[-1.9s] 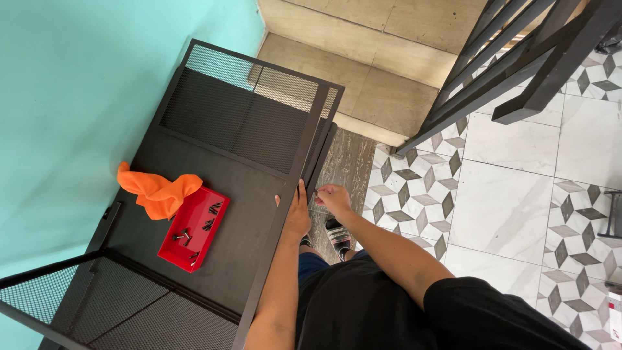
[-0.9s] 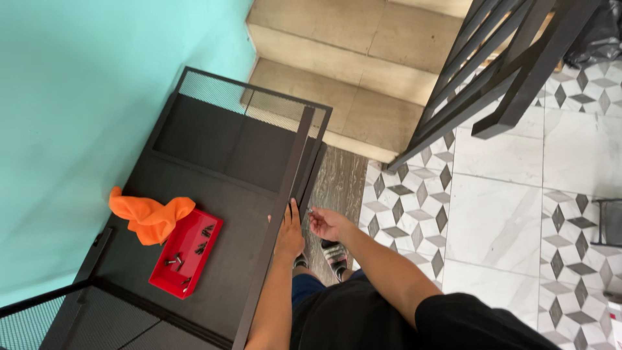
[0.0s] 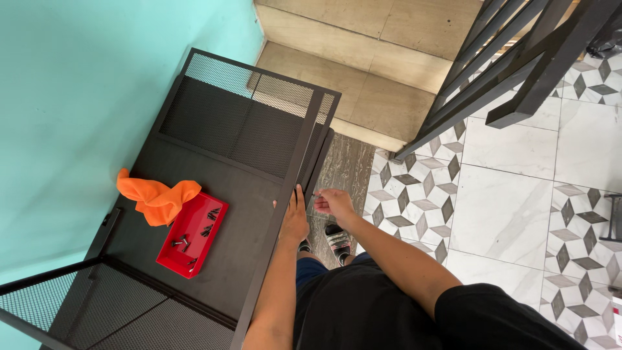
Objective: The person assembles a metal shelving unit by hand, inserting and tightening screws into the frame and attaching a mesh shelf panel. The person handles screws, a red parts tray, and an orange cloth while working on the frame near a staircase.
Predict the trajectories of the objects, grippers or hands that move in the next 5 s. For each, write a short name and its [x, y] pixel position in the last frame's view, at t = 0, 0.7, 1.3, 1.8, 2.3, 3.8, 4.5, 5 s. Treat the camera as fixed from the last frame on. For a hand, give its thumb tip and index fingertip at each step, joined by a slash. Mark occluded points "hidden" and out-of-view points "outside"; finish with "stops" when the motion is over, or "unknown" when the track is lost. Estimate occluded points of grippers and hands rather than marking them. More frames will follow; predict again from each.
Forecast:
right hand: [322, 190]/[317, 195] [315, 204]/[318, 199] [315, 201]/[317, 202] stops

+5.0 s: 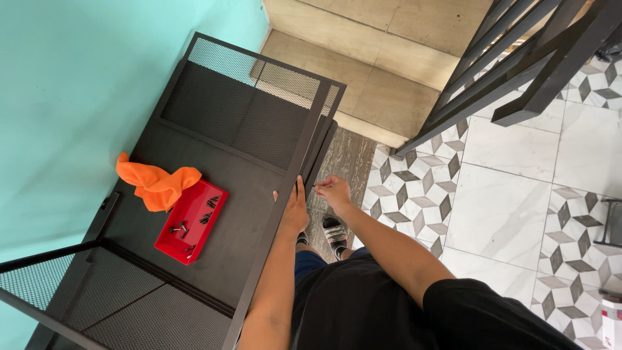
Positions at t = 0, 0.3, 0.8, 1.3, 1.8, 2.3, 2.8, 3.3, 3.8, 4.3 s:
small silver hex key: [322, 185] [333, 189] [354, 191] [340, 241] outside outside outside outside outside [294, 324]
small black screw: [315, 186] [326, 187] [346, 190] [331, 243] outside outside outside outside outside hidden
left hand: [299, 212]/[298, 176] [299, 206]/[299, 177] [311, 214]/[303, 187] [319, 288]/[323, 272] outside outside outside outside outside [293, 326]/[293, 317]
right hand: [317, 186]/[322, 187] [333, 189]/[338, 188] [354, 189]/[360, 188] [341, 241]/[342, 238] outside outside outside outside outside [282, 252]/[286, 252]

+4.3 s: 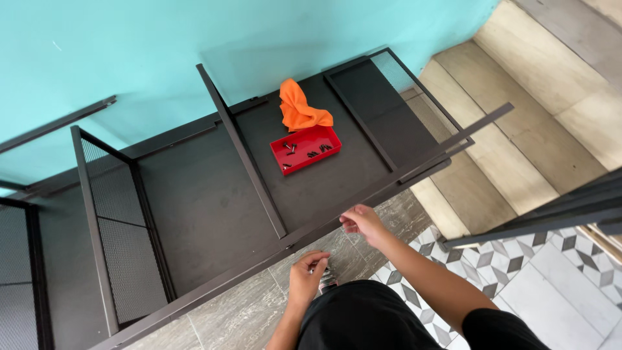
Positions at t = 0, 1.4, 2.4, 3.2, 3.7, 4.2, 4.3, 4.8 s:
small silver hex key: [325, 260] [339, 244] [278, 280] [327, 238] [324, 213] hidden hidden hidden
left hand: [324, 260]/[327, 254] [343, 250]/[343, 228] [277, 288]/[285, 268] [318, 246]/[325, 232] [326, 220]/[328, 216] [348, 209]/[349, 212] [356, 217]/[359, 222] [383, 182]/[378, 174]
right hand: [345, 212]/[346, 215] [343, 236]/[340, 234] [282, 283]/[283, 279] [338, 242]/[336, 230] [436, 165]/[440, 166] [444, 168]/[447, 166] [454, 160]/[458, 158] [466, 135]/[467, 142]

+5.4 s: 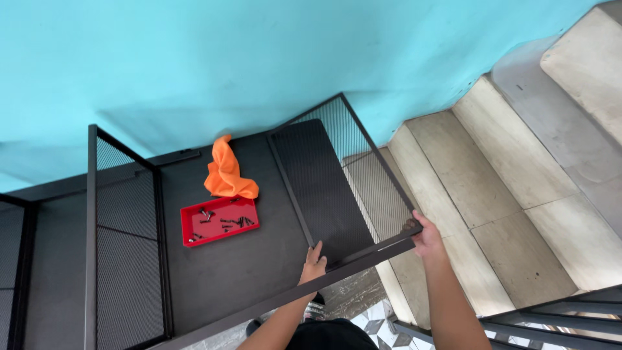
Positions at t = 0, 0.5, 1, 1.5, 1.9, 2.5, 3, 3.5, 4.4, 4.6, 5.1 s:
black mesh shelf panel: [339, 172] [331, 159] [313, 173] [307, 181] [328, 191] [319, 187] [314, 189] [307, 171] [311, 187] stops
left hand: [323, 256]/[319, 241] [313, 259]/[321, 250] [304, 266]/[316, 262] [296, 266]/[309, 264] [313, 267]/[314, 261] [289, 295]/[277, 275] [281, 306]/[281, 304] [265, 327]/[263, 315] outside outside outside
right hand: [411, 208]/[408, 216] [389, 225]/[398, 232] [347, 245]/[353, 255] [325, 265]/[336, 275] [325, 279]/[329, 281] [313, 275]/[312, 275] [305, 285]/[303, 280] [297, 272]/[297, 269] outside outside outside

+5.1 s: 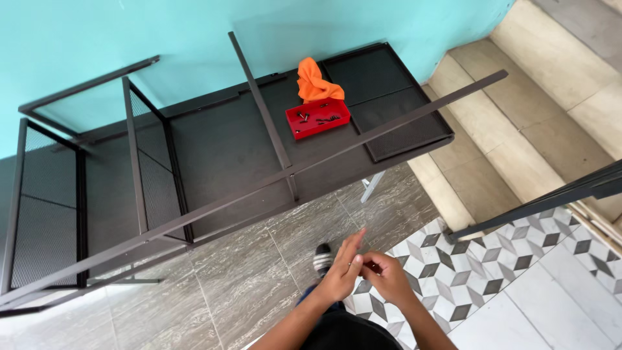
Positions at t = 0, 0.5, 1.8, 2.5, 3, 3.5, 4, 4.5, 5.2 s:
small silver hex key: [363, 262] [319, 260] [292, 202] [291, 212] [283, 197] stops
left hand: [360, 256]/[364, 230] [316, 260]/[312, 261] [265, 201]/[274, 176] [264, 198]/[271, 176] [262, 200]/[269, 172] [261, 201]/[270, 173] [253, 203]/[268, 172] [253, 204]/[272, 174] [257, 202]/[277, 170]
right hand: [361, 266]/[359, 264] [330, 263]/[326, 260] [292, 205]/[292, 205] [290, 215]/[289, 218] [288, 198]/[285, 204] [288, 199]/[287, 205] [290, 199]/[289, 203] [287, 197]/[287, 202] [272, 205]/[280, 205]

